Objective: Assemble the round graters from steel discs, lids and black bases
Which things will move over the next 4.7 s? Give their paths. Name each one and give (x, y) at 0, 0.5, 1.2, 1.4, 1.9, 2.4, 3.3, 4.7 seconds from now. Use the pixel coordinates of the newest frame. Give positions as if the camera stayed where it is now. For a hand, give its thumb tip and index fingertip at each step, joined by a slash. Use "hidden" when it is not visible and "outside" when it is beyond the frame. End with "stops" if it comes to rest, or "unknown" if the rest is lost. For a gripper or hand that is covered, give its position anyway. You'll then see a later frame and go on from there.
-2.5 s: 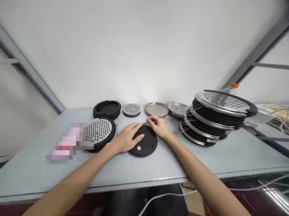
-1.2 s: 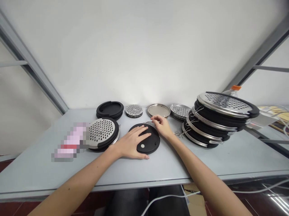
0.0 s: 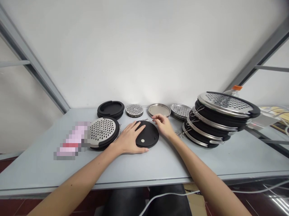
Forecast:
round steel grater with black base: (144, 134) (145, 132) (143, 125) (144, 126) (149, 123) (143, 124) stops
left hand: (147, 151)/(146, 125) (148, 147)/(144, 124) (134, 119)/(144, 121) (130, 116)/(140, 117) (147, 141)/(148, 123) (144, 132)/(146, 126) (140, 129)/(143, 121) (142, 131)/(146, 123)
right hand: (155, 120)/(152, 119) (155, 119)/(152, 121) (153, 122)/(149, 115) (153, 120)/(151, 118) (156, 115)/(154, 116) (152, 117)/(151, 120) (154, 125)/(150, 116) (159, 116)/(159, 108)

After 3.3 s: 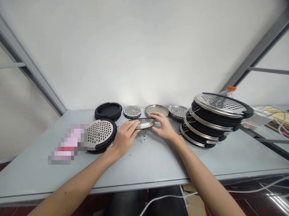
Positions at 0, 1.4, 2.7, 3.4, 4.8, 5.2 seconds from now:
round steel grater with black base: (141, 124) (141, 125) (141, 125) (141, 125) (131, 122) (100, 126)
left hand: (138, 130)/(141, 122) (140, 132)/(144, 125) (140, 131)/(142, 124) (141, 134)/(141, 122) (124, 126)/(122, 120) (93, 135)/(94, 130)
right hand: (152, 127)/(148, 117) (157, 118)/(156, 109) (157, 127)/(148, 118) (152, 126)/(147, 119) (155, 120)/(150, 116) (154, 121)/(148, 119)

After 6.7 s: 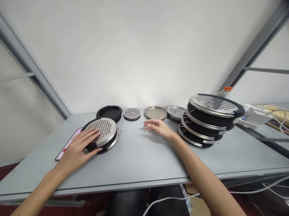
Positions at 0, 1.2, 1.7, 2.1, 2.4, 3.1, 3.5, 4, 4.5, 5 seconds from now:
shallow round steel tray: (156, 113) (156, 113) (156, 113) (156, 113) (156, 113) (156, 113) (155, 113) (156, 115) (149, 116) (140, 126)
left hand: (100, 147)/(101, 133) (143, 137)/(142, 129) (142, 138)/(142, 131) (142, 139)/(142, 131) (142, 139)/(142, 131) (142, 139)/(142, 131) (142, 139)/(142, 131) (142, 139)/(141, 131) (141, 130)/(138, 115) (142, 133)/(144, 131)
right hand: (147, 125)/(144, 123) (152, 123)/(151, 118) (154, 123)/(153, 119) (145, 131)/(142, 127) (146, 131)/(143, 126) (148, 126)/(146, 122) (156, 122)/(155, 117) (156, 120)/(154, 118) (158, 114)/(158, 111) (155, 117)/(154, 117)

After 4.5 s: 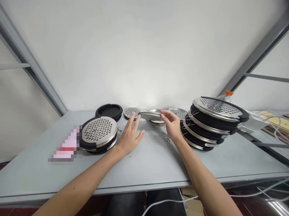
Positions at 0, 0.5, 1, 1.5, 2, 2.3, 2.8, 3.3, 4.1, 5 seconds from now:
shallow round steel tray: (151, 116) (142, 126) (140, 131) (141, 132) (143, 135) (144, 137) stops
perforated steel disc: (132, 112) (132, 112) (132, 112) (132, 112) (132, 112) (132, 112) (132, 112) (135, 109) (146, 112) (146, 122)
left hand: (143, 130)/(140, 115) (144, 133)/(146, 132) (145, 141)/(148, 138) (147, 142)/(147, 136) (144, 144)/(145, 133) (144, 144)/(146, 133) (144, 145)/(146, 133) (145, 145)/(146, 133) (144, 146)/(145, 135) (135, 124)/(138, 118)
right hand: (162, 115)/(161, 112) (158, 118)/(156, 118) (154, 124)/(153, 125) (151, 124)/(150, 122) (148, 125)/(145, 122) (141, 121)/(139, 117) (138, 123)/(136, 118) (140, 121)/(140, 111) (154, 112)/(150, 112) (155, 119)/(157, 115)

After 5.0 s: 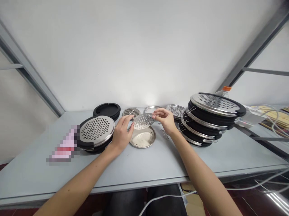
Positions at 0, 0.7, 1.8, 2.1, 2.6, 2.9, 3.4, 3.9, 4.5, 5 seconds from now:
perforated steel disc: (144, 121) (143, 123) (145, 130) (145, 131) (144, 132) (145, 127) (144, 124) (140, 126) (138, 132) (141, 134)
left hand: (133, 123)/(135, 117) (134, 125)/(139, 123) (143, 135)/(150, 130) (145, 140)/(147, 122) (145, 145)/(141, 117) (144, 139)/(138, 114) (144, 137)/(137, 113) (142, 139)/(138, 115) (141, 142)/(138, 122) (143, 144)/(137, 122)
right hand: (152, 117)/(155, 113) (153, 113)/(153, 114) (148, 121)/(147, 122) (147, 122)/(146, 121) (148, 121)/(145, 117) (151, 118)/(150, 113) (151, 118)/(151, 112) (148, 120)/(147, 115) (147, 124)/(142, 123) (148, 124)/(143, 126)

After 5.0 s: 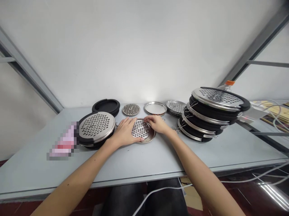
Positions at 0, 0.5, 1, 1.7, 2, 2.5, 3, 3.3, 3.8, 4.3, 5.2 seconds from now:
left hand: (143, 140)/(137, 118) (142, 145)/(142, 121) (141, 144)/(143, 125) (141, 144)/(144, 127) (139, 142)/(143, 126) (143, 141)/(140, 118) (144, 143)/(140, 117) (144, 143)/(141, 117) (144, 146)/(141, 120) stops
right hand: (148, 120)/(143, 122) (150, 121)/(144, 122) (150, 120)/(145, 122) (153, 118)/(146, 116) (149, 119)/(145, 117) (149, 118)/(147, 115) (146, 122)/(142, 117) (146, 123)/(141, 119) (146, 125)/(141, 121) (146, 124)/(140, 120) (143, 124)/(141, 120)

